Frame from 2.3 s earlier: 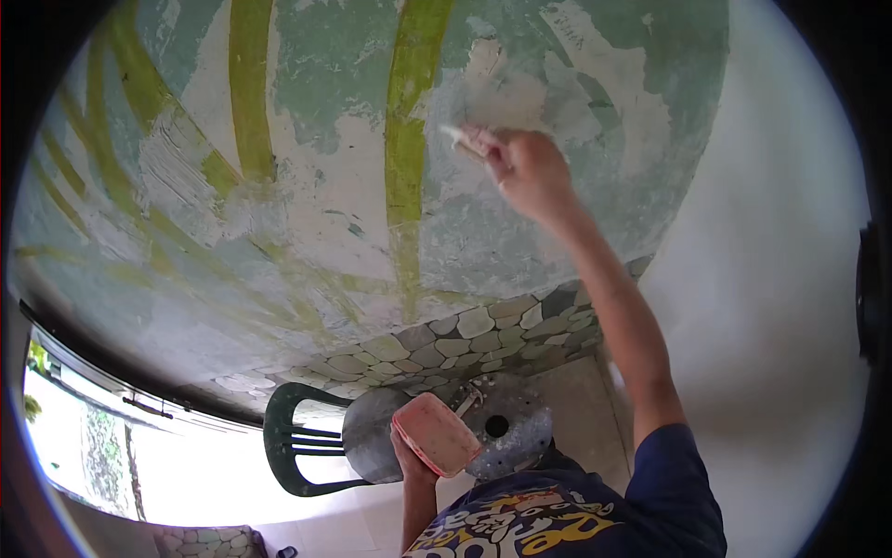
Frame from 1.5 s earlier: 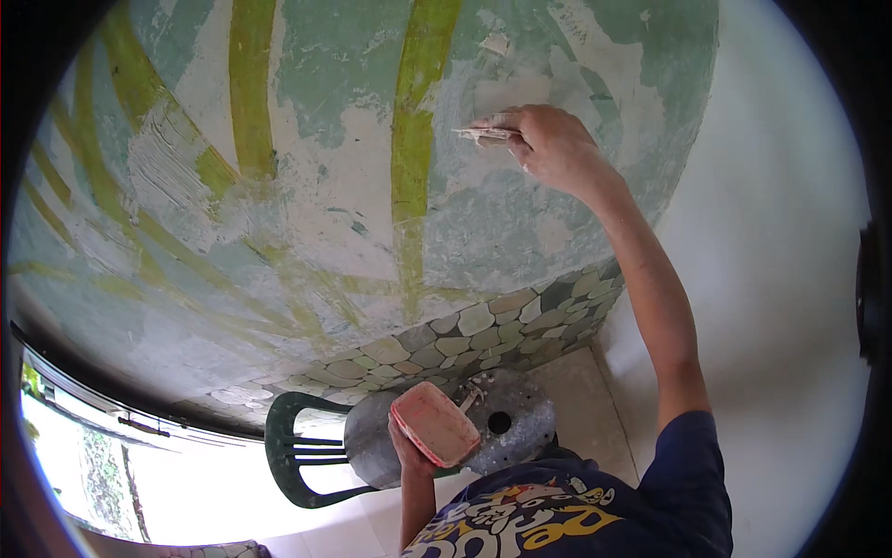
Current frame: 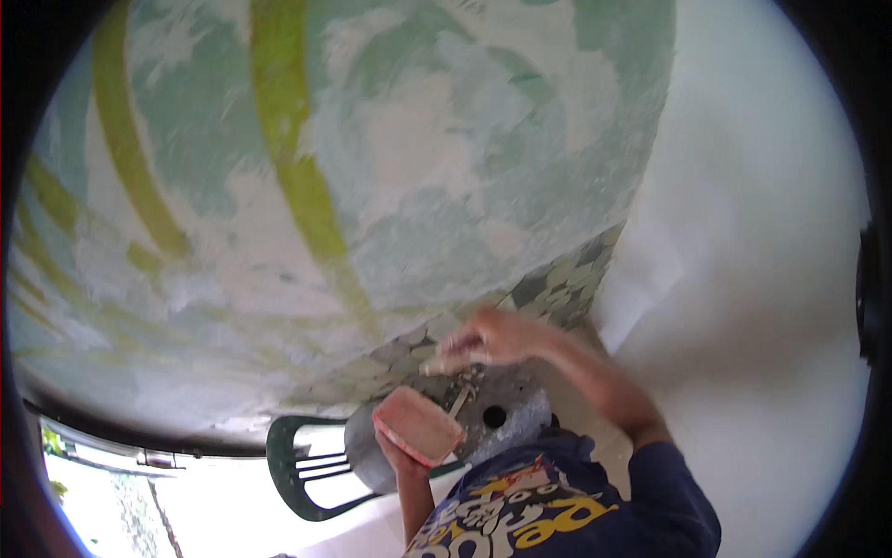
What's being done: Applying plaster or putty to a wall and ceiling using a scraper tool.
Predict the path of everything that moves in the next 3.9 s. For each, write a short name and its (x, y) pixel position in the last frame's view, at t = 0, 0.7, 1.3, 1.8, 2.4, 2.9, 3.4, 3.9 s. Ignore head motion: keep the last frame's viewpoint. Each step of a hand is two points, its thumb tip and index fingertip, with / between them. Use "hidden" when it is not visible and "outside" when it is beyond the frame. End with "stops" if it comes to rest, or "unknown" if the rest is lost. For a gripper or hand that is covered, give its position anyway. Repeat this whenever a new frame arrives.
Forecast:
red rectangular plastic container: (418, 427) (436, 470) outside outside outside (218, 541) (214, 498) (208, 453)
red putty scraper: (446, 363) (508, 391) (399, 508) (340, 525) (238, 517) (223, 486) (182, 438) (97, 339)
left hand: (377, 418)/(399, 399) (395, 485)/(410, 458) outside outside outside (208, 541)/(214, 528) (201, 495)/(205, 486) (191, 446)/(198, 436)
right hand: (460, 357)/(445, 351) (514, 386)/(508, 380) (406, 505)/(399, 486) (341, 523)/(340, 511) (236, 515)/(237, 506) (223, 492)/(226, 478) (183, 448)/(189, 441) (107, 341)/(88, 337)

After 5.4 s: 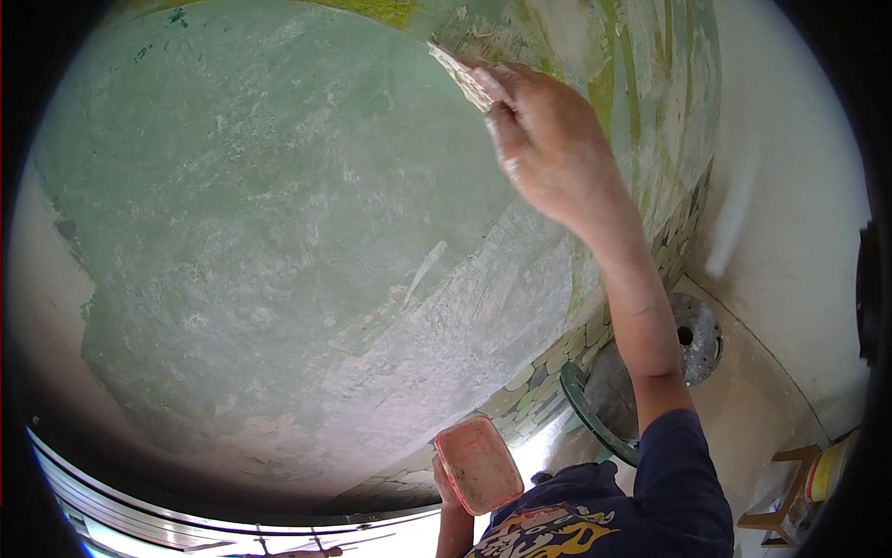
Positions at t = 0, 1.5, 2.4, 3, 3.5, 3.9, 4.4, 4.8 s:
red rectangular plastic container: (478, 465) (488, 451) (494, 444) (491, 455) (491, 449) (489, 431) hidden hidden
red putty scraper: (474, 81) outside (462, 75) outside (477, 90) (540, 265) (521, 433) (520, 447)
left hand: (434, 454)/(464, 437) (451, 441)/(472, 430) (452, 437)/(482, 418) (448, 448)/(474, 429) (448, 441)/(477, 423) (445, 424)/(476, 400) unknown
right hand: (506, 98)/(485, 77) outside (486, 97)/(430, 61) outside (495, 139)/(446, 92) (567, 282)/(551, 264) (556, 448)/(524, 450) (557, 457)/(532, 457)

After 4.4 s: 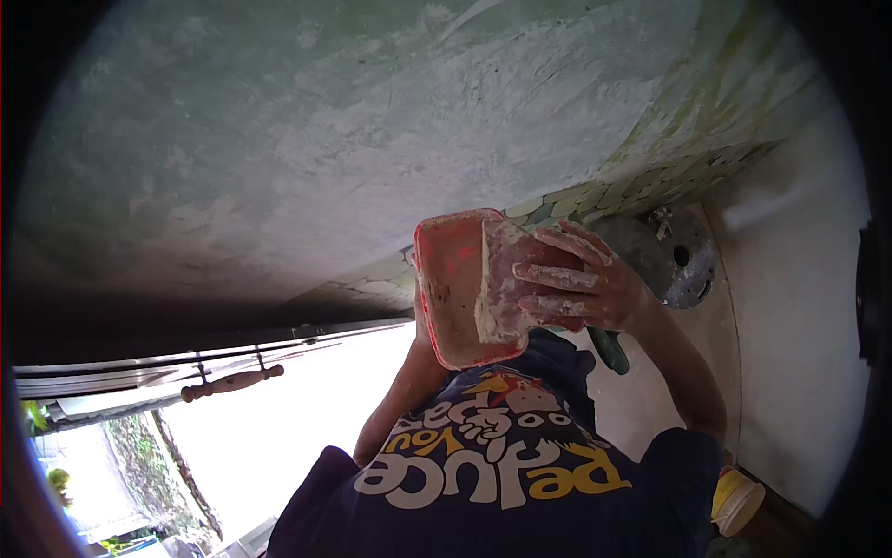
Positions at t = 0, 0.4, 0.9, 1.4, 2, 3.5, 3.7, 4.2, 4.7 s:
red rectangular plastic container: hidden hidden hidden (447, 282) (441, 265) (476, 290) (481, 288) (453, 283) (429, 306)
red putty scraper: (523, 279) (514, 297) (562, 248) (557, 268) (500, 283) (530, 270) (538, 291) (536, 259) (468, 317)
right hand: (555, 314)/(523, 304) (552, 325)/(528, 317) (587, 277)/(572, 252) (584, 253)/(575, 241) (518, 314)/(496, 292) (521, 257)/(518, 247) (536, 276)/(526, 267) (564, 255)/(542, 234) (472, 304)/(467, 290)

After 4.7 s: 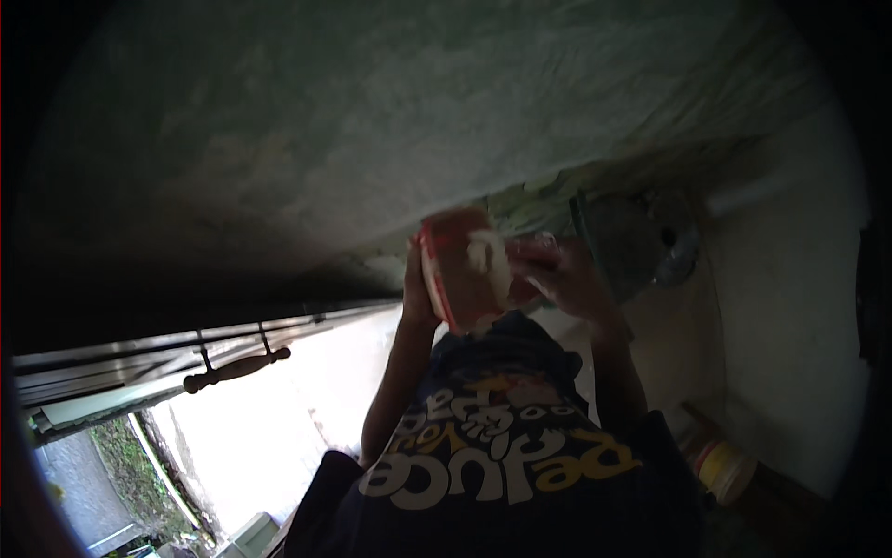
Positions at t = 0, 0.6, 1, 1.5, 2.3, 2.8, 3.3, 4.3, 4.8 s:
red rectangular plastic container: (464, 269) (467, 306) (454, 299) (463, 293) (474, 279) (477, 268) (462, 262) (420, 264) (474, 250)
red putty scraper: (519, 272) (528, 306) (511, 307) (508, 297) (521, 292) (522, 295) (506, 304) (478, 246) (587, 218)
left hand: (404, 239)/(456, 225) (427, 265)/(466, 269) (421, 262)/(452, 274) (430, 248)/(465, 265) (458, 238)/(471, 261) (464, 225)/(477, 256) (439, 224)/(464, 247) (392, 253)/(427, 242) (448, 229)/(480, 226)
right hand: (523, 259)/(516, 246) (530, 300)/(526, 293) (505, 343)/(498, 317) (506, 330)/(500, 312) (522, 288)/(520, 279) (522, 284)/(512, 287) (521, 297)/(503, 293) (491, 252)/(490, 241) (592, 225)/(594, 218)

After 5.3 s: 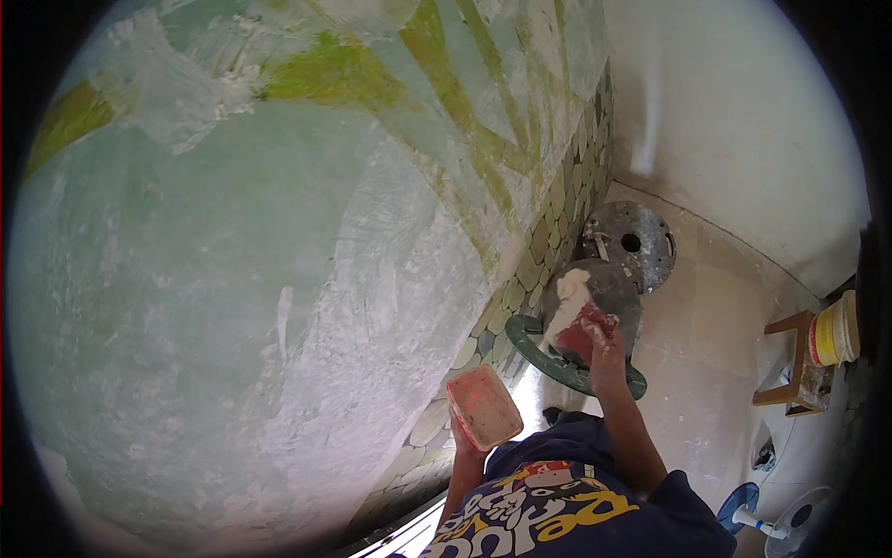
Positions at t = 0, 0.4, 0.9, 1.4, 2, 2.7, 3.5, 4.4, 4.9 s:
red rectangular plastic container: (472, 418) (489, 401) (469, 418) (474, 403) (471, 405) (471, 403) (485, 396) (474, 412) (470, 416)
red putty scraper: (580, 319) (628, 240) (444, 166) (462, 185) (456, 135) (411, 177) (420, 196) (506, 216) (458, 185)
right hand: (583, 324)/(582, 316) (628, 261)/(632, 246) (444, 198)/(423, 152) (470, 211)/(441, 178) (462, 141)/(457, 119) (412, 188)/(406, 142) (426, 232)/(400, 195) (521, 207)/(516, 195) (466, 203)/(466, 155)

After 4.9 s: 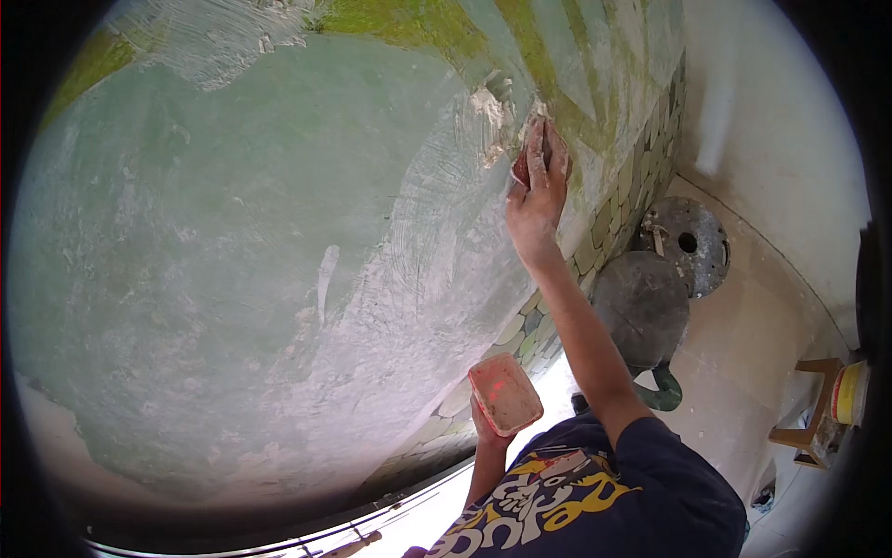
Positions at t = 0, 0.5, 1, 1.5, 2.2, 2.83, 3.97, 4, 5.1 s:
red putty scraper: (532, 151) (526, 191) (560, 197) (548, 183) (611, 171) (552, 153) (527, 159) (524, 162) (551, 154)
right hand: (538, 172)/(546, 120) (525, 223)/(523, 166) (566, 199)/(560, 182) (544, 183)/(546, 173) (611, 175)/(614, 156) (553, 158)/(543, 122) (526, 192)/(518, 143) (524, 191)/(516, 141) (557, 158)/(545, 143)

